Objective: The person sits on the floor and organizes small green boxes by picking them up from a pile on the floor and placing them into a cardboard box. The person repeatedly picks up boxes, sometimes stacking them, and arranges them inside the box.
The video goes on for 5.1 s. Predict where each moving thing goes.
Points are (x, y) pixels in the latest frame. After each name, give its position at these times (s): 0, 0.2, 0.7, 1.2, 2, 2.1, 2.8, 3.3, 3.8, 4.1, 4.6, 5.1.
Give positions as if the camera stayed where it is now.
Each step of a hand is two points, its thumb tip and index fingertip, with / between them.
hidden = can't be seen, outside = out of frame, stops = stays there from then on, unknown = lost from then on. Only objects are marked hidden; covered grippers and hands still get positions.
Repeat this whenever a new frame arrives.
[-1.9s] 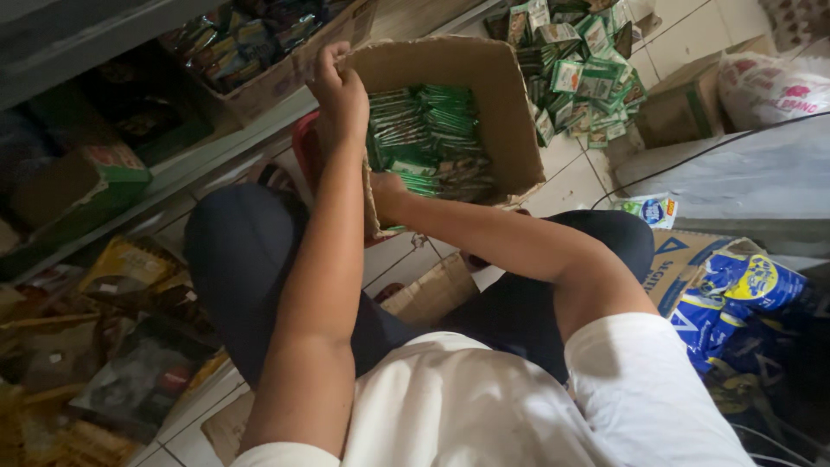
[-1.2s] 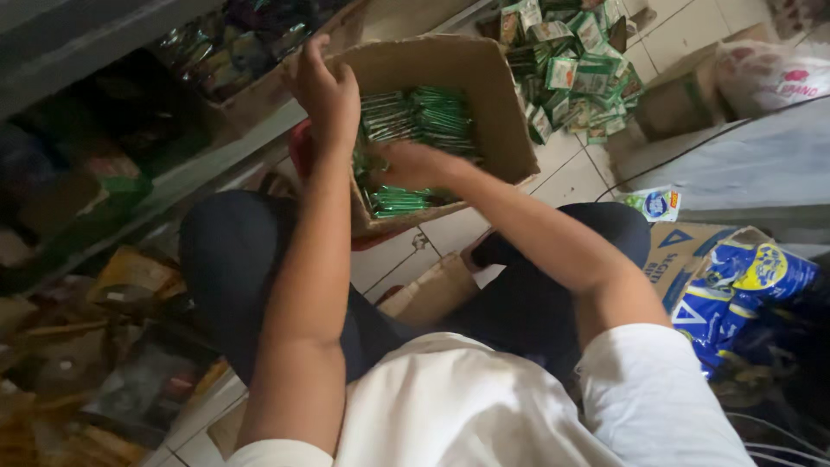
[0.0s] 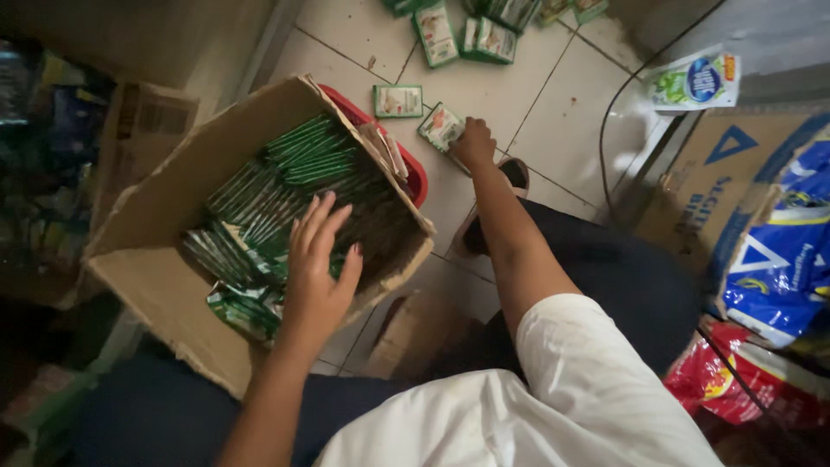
green sachet bundle with orange picture: (442, 127) (442, 127) (388, 109) (414, 87) (326, 255) (315, 256) (325, 213) (262, 266) (328, 143) (296, 178) (308, 139) hidden
green garlic powder sachet bundle: (397, 101) (397, 101) (385, 83) hidden hidden hidden (208, 345) (234, 374) (122, 393) (16, 439) (5, 440) (105, 430)
left hand: (356, 248)/(347, 208) (351, 253)/(345, 212) (348, 255)/(344, 215) (335, 264)/(333, 229) (264, 254)/(285, 202) (256, 249)/(279, 202) (280, 231)/(281, 202) (266, 227)/(291, 203) (205, 248)/(188, 210) (127, 268)/(119, 224) (126, 267)/(123, 222) (149, 263)/(149, 206)
right hand: (449, 144)/(466, 121) (443, 151)/(462, 124) (398, 123)/(402, 91) (409, 94)/(416, 77) (327, 258)/(327, 210) (323, 253)/(320, 211) (364, 188)/(350, 160) (309, 325)/(255, 288) (368, 149)/(359, 112) (324, 174)/(312, 126) (313, 117)/(297, 93) (240, 226)/(219, 198)

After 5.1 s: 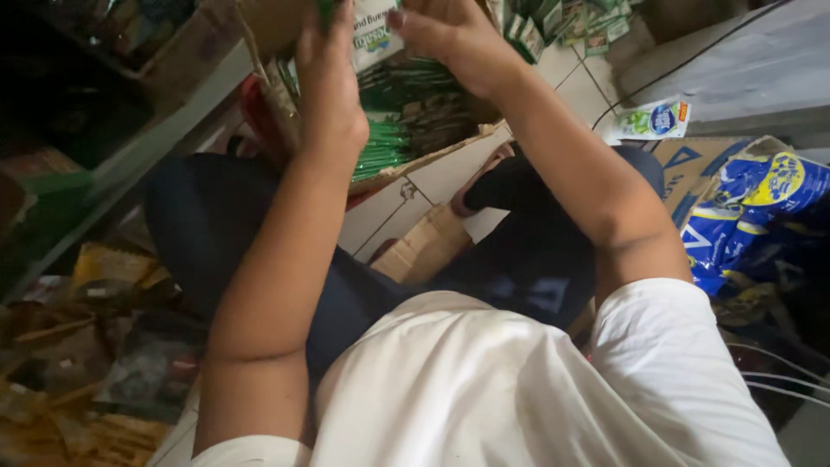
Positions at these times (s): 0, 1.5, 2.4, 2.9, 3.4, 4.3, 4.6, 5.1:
green garlic powder sachet bundle: (370, 32) (409, 41) hidden hidden hidden hidden hidden hidden
heap of green seasoning sachets: (564, 23) (564, 23) outside (576, 5) (546, 32) (513, 92) (508, 93) (567, 57)
green and white sachet stack: hidden hidden hidden hidden hidden hidden (524, 108) (558, 111)
green and white turmeric sachet pack: outside outside outside (569, 9) (551, 24) (516, 84) (520, 73) (520, 73)
left hand: (342, 12)/outside (371, 14)/outside (596, 41)/(591, 5) (555, 36)/outside (532, 38)/outside (478, 111)/(477, 58) (470, 110)/(466, 71) (561, 24)/(555, 1)
right hand: (410, 23)/outside (435, 33)/(436, 23) (590, 59)/(610, 31) (571, 27)/outside unknown

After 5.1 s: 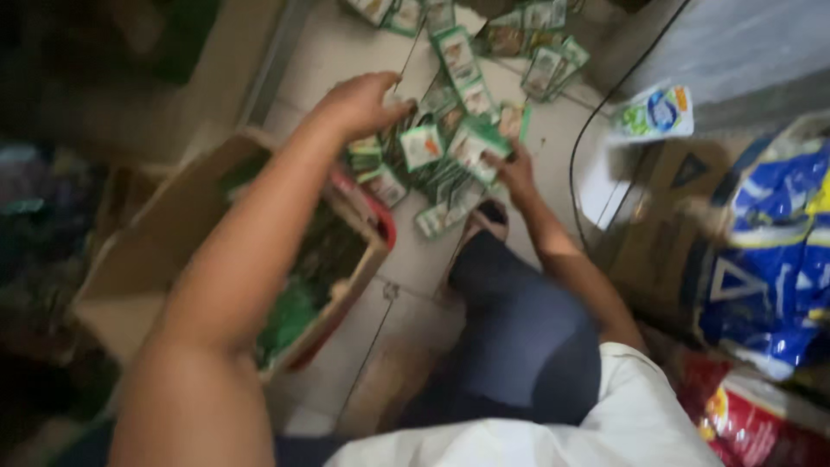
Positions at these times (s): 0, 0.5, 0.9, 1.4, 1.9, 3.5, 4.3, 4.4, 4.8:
green and white sachet stack: (477, 148) (298, 174) (205, 258) (238, 235) (280, 189) (305, 177) stops
green and white sachet stack: (447, 211) (447, 211) (447, 211) (447, 211) (447, 211) (432, 195) (404, 145) (398, 136) (369, 84)
left hand: (402, 112)/(391, 85) (217, 298)/(225, 233) (194, 274)/(178, 243) (241, 245)/(201, 227) (235, 242)/(227, 225) (408, 327)/(407, 298) (373, 322)/(367, 293) (370, 325)/(362, 294) (347, 300)/(336, 264)
right hand: (484, 156)/(495, 138) (352, 195)/(333, 144) (232, 285)/(216, 241) (254, 265)/(225, 187) (308, 207)/(281, 171) (444, 187)/(440, 181) (407, 157)/(388, 155) (401, 165)/(400, 146) (369, 73)/(394, 32)

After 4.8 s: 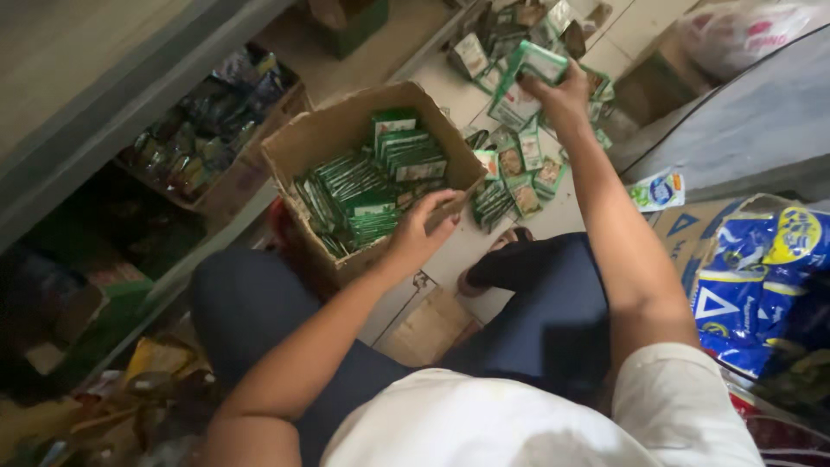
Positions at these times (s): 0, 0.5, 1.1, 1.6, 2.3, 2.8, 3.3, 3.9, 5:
green and white sachet stack: (527, 84) (419, 150) (407, 161) (403, 159) (426, 160) (426, 160) (426, 160) hidden hidden
green sachet stack with food picture: (492, 204) (492, 204) hidden hidden (486, 204) (490, 205) (507, 197) (444, 134) (385, 195)
left hand: (455, 219)/(454, 192) (400, 175)/(397, 166) (371, 169)/(348, 151) (382, 179)/(370, 159) (463, 230)/(464, 191) (428, 214)/(421, 181) (426, 205)/(416, 177) (390, 166)/(383, 144) (360, 166)/(373, 164)
right hand: (522, 82)/(543, 68) (420, 160)/(421, 130) (426, 182)/(404, 154) (422, 175)/(405, 150) (499, 189)/(519, 176) (489, 190)/(526, 186) (517, 169)/(553, 181) (455, 149)/(459, 91) (415, 196)/(377, 162)

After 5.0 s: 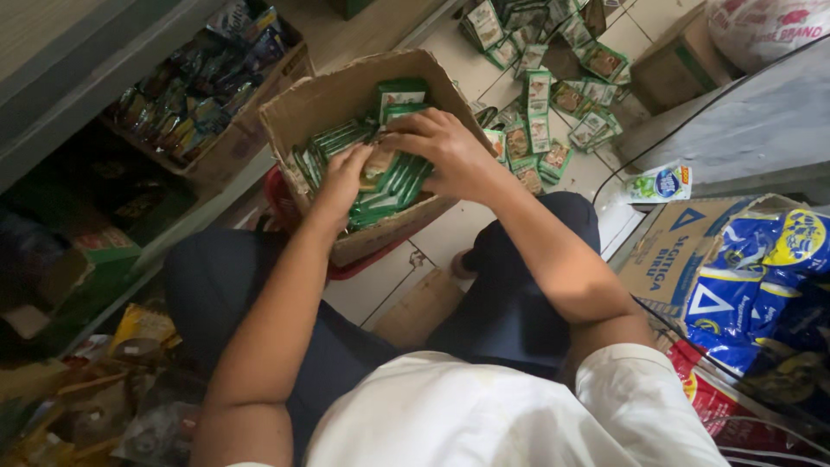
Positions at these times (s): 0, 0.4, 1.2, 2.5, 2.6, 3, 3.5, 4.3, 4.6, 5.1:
green sachet stack with food picture: (389, 175) (409, 142) (418, 178) (428, 166) (428, 166) hidden hidden hidden hidden hidden
left hand: (365, 144)/(379, 142) (352, 133)/(380, 143) (407, 177)/(391, 170) (416, 125)/(407, 133) (419, 122)/(413, 131) (455, 178)/(437, 127) (470, 210)/(457, 151) (473, 208)/(459, 150) (477, 203)/(459, 147) (459, 188)/(451, 138)
right hand: (422, 179)/(383, 141) (426, 163)/(421, 118) (437, 184)/(419, 163) (469, 135)/(470, 129) (469, 138)/(469, 126) (502, 131)/(506, 96) (510, 148)/(511, 120) (498, 151)/(494, 129) (503, 154)/(508, 134) (487, 156)/(482, 118)

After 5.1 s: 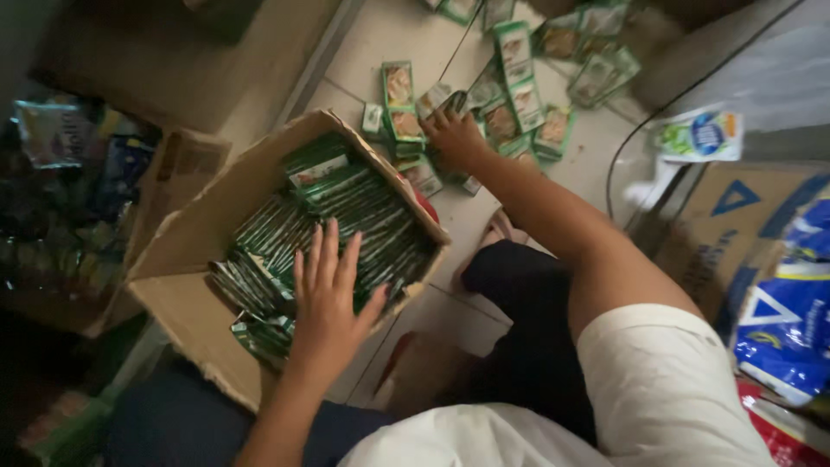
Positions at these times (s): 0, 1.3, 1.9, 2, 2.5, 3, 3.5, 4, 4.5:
green garlic powder sachet stack: (450, 123) (271, 329) (231, 346) (229, 357) (215, 405) outside outside (213, 452) (222, 390)
green and orange seasoning sachets: hidden hidden hidden (351, 218) (241, 237) (283, 240) (278, 276) (244, 291) (243, 264)
left hand: (384, 287)/(356, 232) (253, 253)/(286, 205) (259, 270)/(262, 247) (255, 273)/(260, 249) (216, 285)/(270, 236) (192, 301)/(266, 236) (249, 279)/(282, 250) (233, 356)/(256, 266) (272, 301)/(261, 261)
right hand: (443, 160)/(424, 118) (340, 247)/(298, 177) (299, 245)/(296, 188) (293, 255)/(288, 198) (292, 300)/(276, 227) (301, 353)/(268, 288) (326, 366)/(288, 315) (318, 275)/(315, 219) (313, 276)/(304, 205)

